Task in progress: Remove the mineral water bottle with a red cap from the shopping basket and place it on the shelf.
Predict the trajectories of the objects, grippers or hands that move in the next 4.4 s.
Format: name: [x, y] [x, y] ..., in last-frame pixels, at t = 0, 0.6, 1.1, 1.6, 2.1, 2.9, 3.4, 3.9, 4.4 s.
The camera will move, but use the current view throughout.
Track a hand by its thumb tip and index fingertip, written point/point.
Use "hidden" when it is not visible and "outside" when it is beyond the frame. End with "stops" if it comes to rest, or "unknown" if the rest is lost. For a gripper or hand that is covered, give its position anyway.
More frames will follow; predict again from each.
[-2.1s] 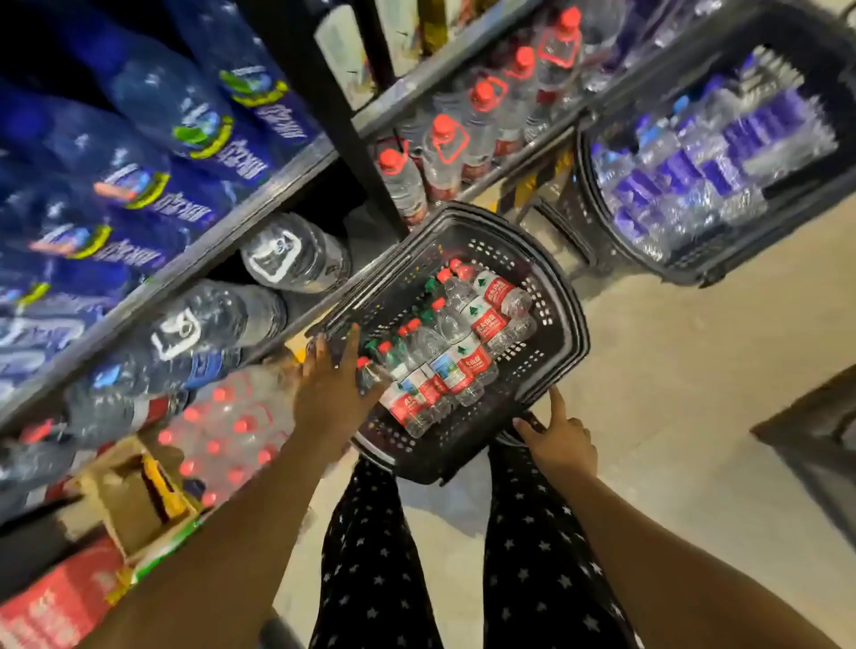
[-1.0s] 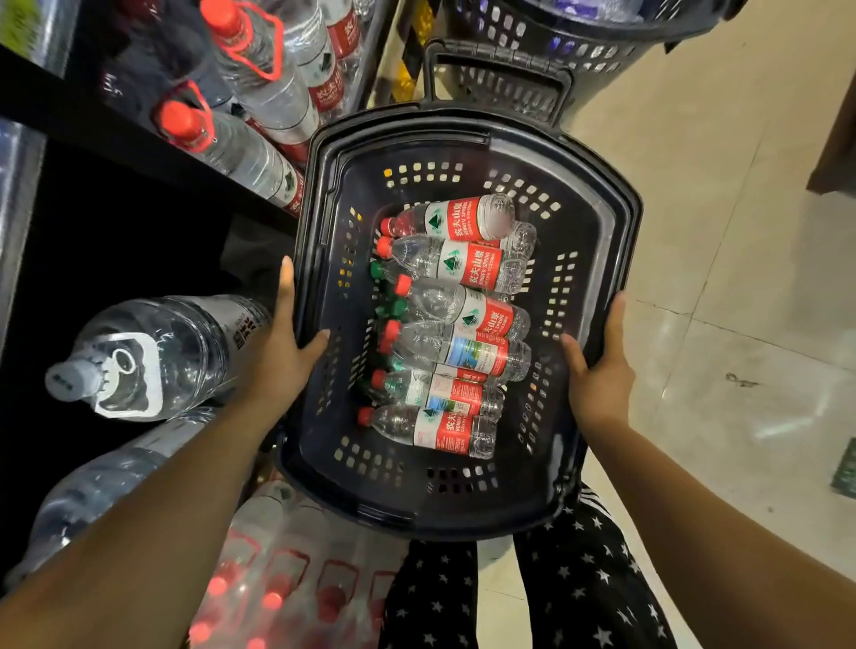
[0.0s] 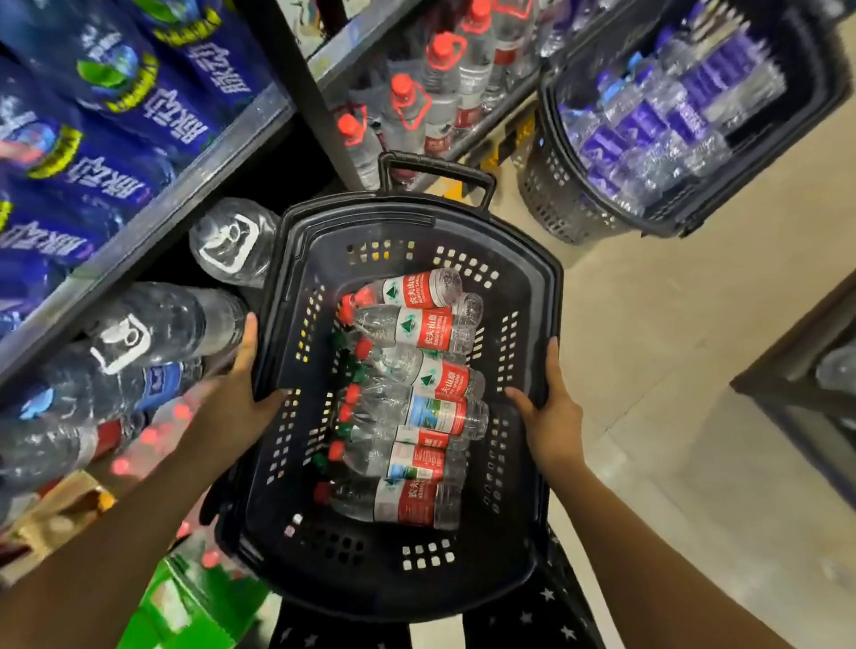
black shopping basket: [399, 404] [427, 520] [474, 621] outside outside outside outside stops
left hand: [289, 388]/[250, 312] [320, 547]/[240, 503] outside outside outside outside outside outside outside
right hand: [513, 385]/[557, 335] [521, 416]/[533, 342] [513, 468]/[484, 405] [488, 586]/[426, 555] outside outside outside outside outside

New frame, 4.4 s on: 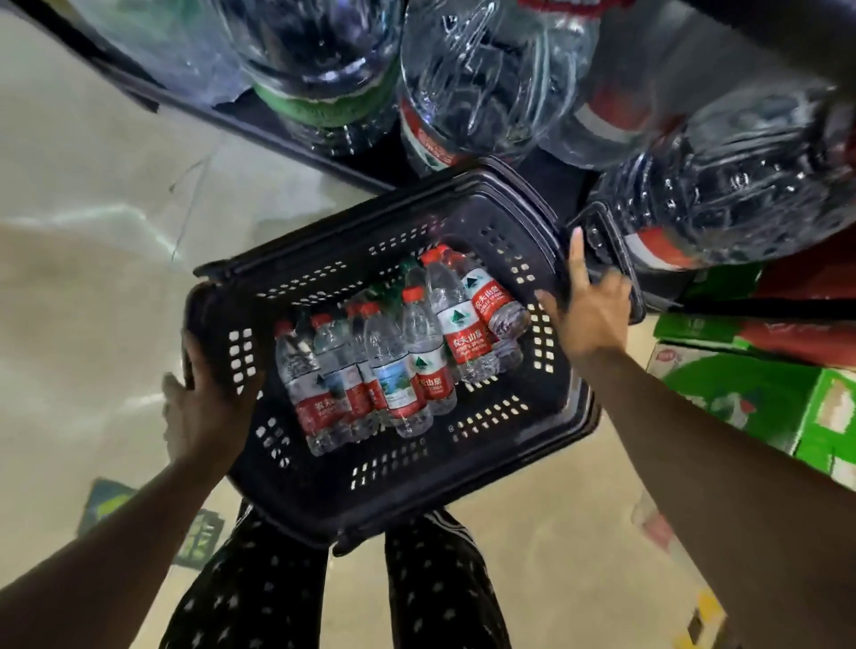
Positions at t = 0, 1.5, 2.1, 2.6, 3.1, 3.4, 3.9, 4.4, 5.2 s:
black shopping basket: [395, 355] [412, 289] [405, 295] stops
red-capped water bottle, scenic label: [392, 371] [392, 371] [388, 304] [378, 300] [337, 281] [218, 235] hidden hidden hidden
red-capped water bottle: [459, 317] [459, 317] [468, 313] [458, 313] [439, 319] [487, 301] hidden hidden hidden
left hand: [261, 373]/[189, 326] [304, 239]/[263, 167] [420, 303]/[380, 281] [399, 298]/[372, 269] [362, 266]/[360, 261] [316, 205]/[329, 177] unknown
right hand: [539, 288]/[579, 232] [542, 334]/[611, 310] [439, 298]/[494, 306] [440, 298]/[479, 299] [441, 296]/[447, 293] [480, 279]/[499, 256] unknown

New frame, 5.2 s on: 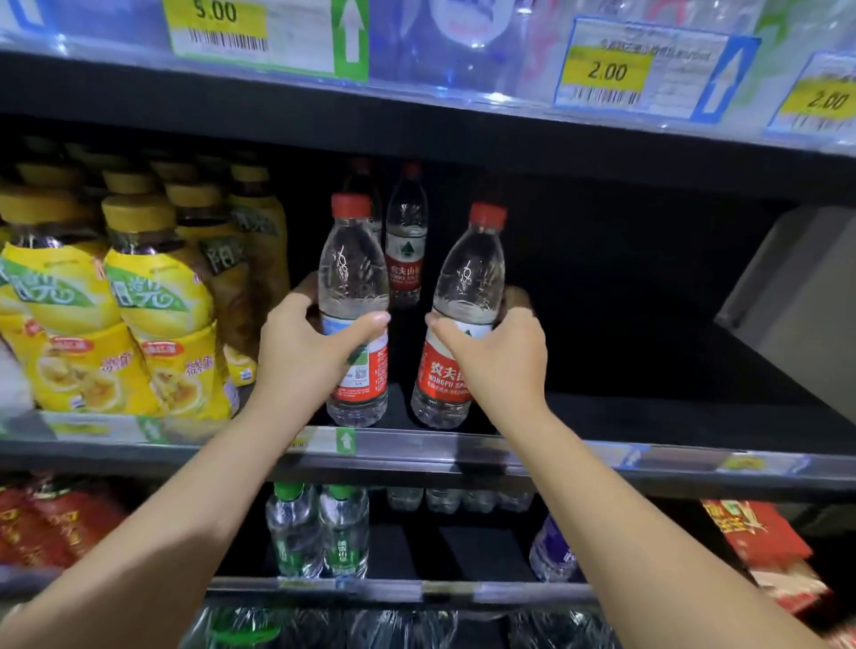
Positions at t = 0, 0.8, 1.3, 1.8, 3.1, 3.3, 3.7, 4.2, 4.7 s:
red-capped water bottle, scenic label: [354, 310] [352, 307] [356, 262] [357, 255] hidden hidden hidden hidden hidden
red-capped water bottle: [459, 317] [442, 317] [415, 263] [407, 255] hidden hidden hidden hidden hidden
left hand: [383, 315]/[353, 305] [375, 357]/[330, 335] [369, 299]/[342, 274] [355, 295]/[321, 266] outside outside outside outside outside
right hand: [429, 312]/[477, 321] [415, 369]/[451, 345] [387, 305]/[420, 302] [391, 306]/[410, 302] outside outside outside outside outside

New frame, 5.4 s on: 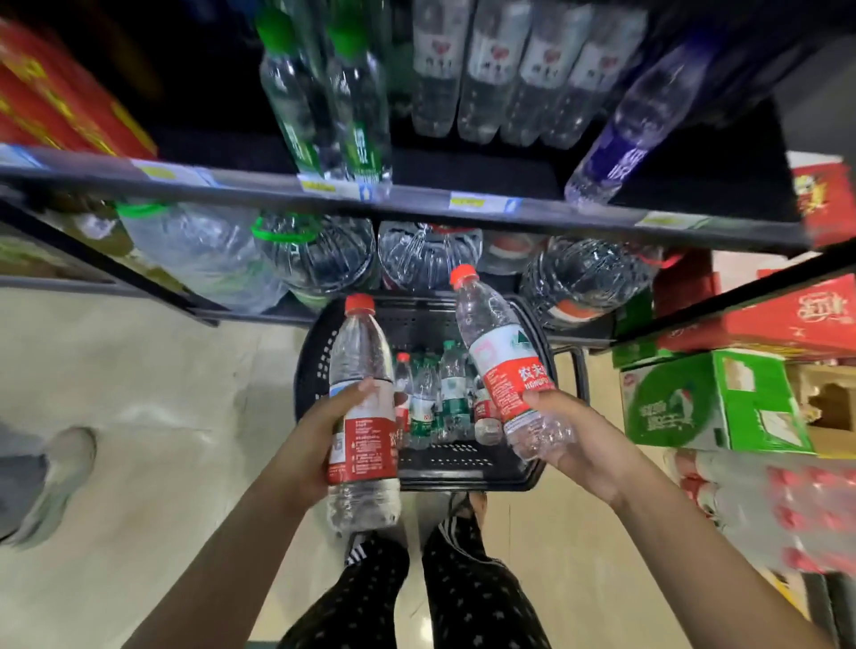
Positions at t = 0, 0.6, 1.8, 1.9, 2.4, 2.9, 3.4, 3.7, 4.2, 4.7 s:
red-capped water bottle: [362, 415] [319, 235] outside outside outside outside outside outside stops
red-capped water bottle: [508, 364] hidden outside outside outside outside outside stops

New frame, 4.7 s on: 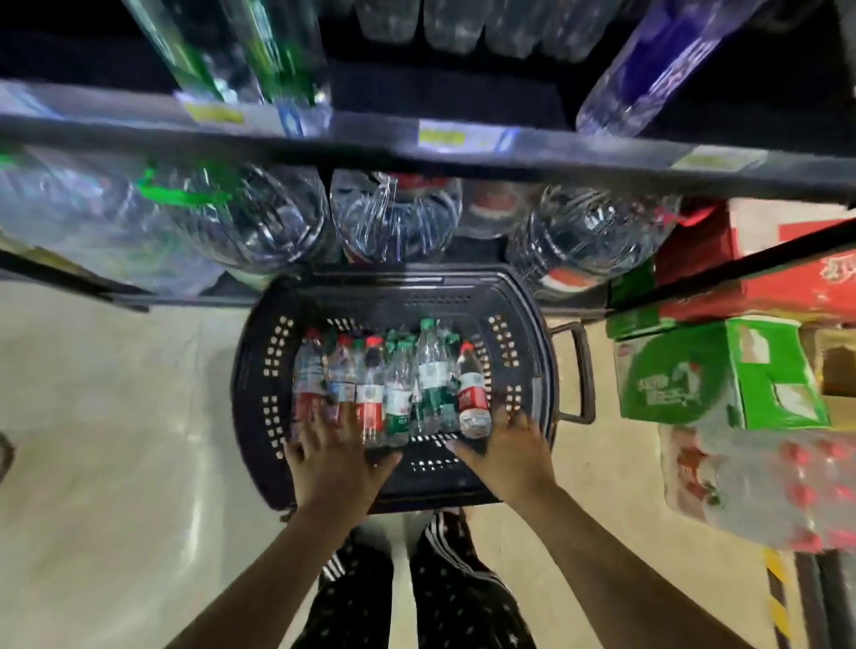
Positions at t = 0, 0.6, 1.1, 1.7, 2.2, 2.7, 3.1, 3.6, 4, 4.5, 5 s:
red-capped water bottle: [309, 377] [309, 377] [310, 378] [316, 385] [308, 403] [269, 440] outside hidden hidden hidden hidden
red-capped water bottle: [372, 391] [372, 391] [370, 394] [371, 394] [385, 394] [400, 422] [519, 546] hidden hidden hidden hidden
left hand: [402, 444]/[343, 390] [346, 400]/[300, 361] [329, 377]/[302, 367] [335, 377]/[308, 362] [326, 394]/[312, 381] [284, 410]/[285, 387] outside/[162, 435] unknown
right hand: [448, 437]/[503, 397] [376, 400]/[400, 380] [351, 372]/[379, 337] [361, 387]/[372, 355] [377, 383]/[389, 365] [401, 382]/[403, 366] [501, 495]/[505, 353] unknown

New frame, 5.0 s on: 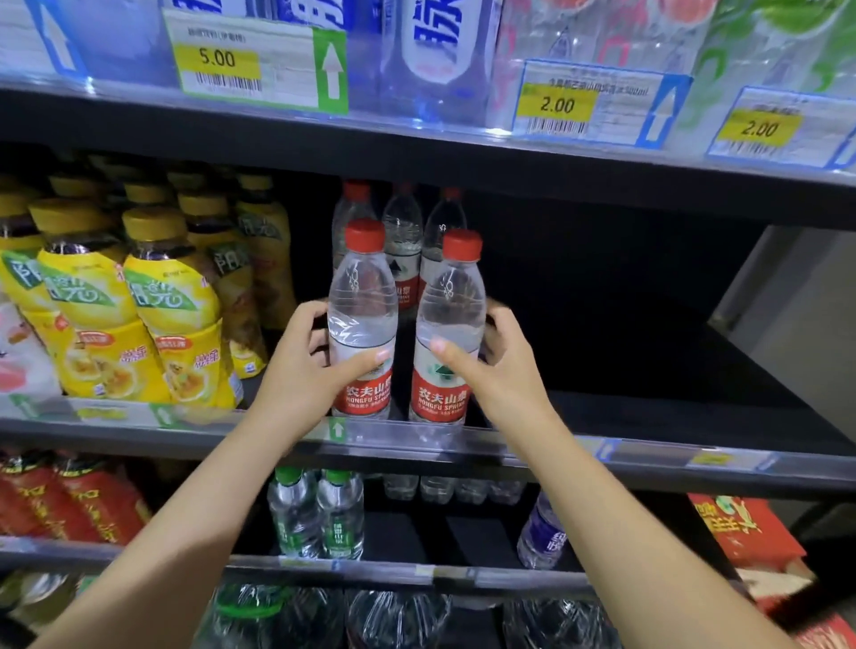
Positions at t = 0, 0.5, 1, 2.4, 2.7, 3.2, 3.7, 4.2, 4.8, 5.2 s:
red-capped water bottle: [362, 324] [390, 308] [395, 281] [411, 287] hidden hidden hidden hidden hidden hidden
red-capped water bottle: [448, 335] [450, 316] [447, 286] [456, 289] hidden hidden hidden hidden hidden hidden
left hand: [386, 358]/[352, 315] [401, 366]/[366, 342] [400, 331]/[374, 312] [399, 523]/[343, 448] outside outside outside outside outside outside
right hand: [431, 347]/[459, 308] [427, 368]/[454, 348] [425, 333]/[452, 328] [462, 534]/[502, 457] outside outside outside outside outside outside

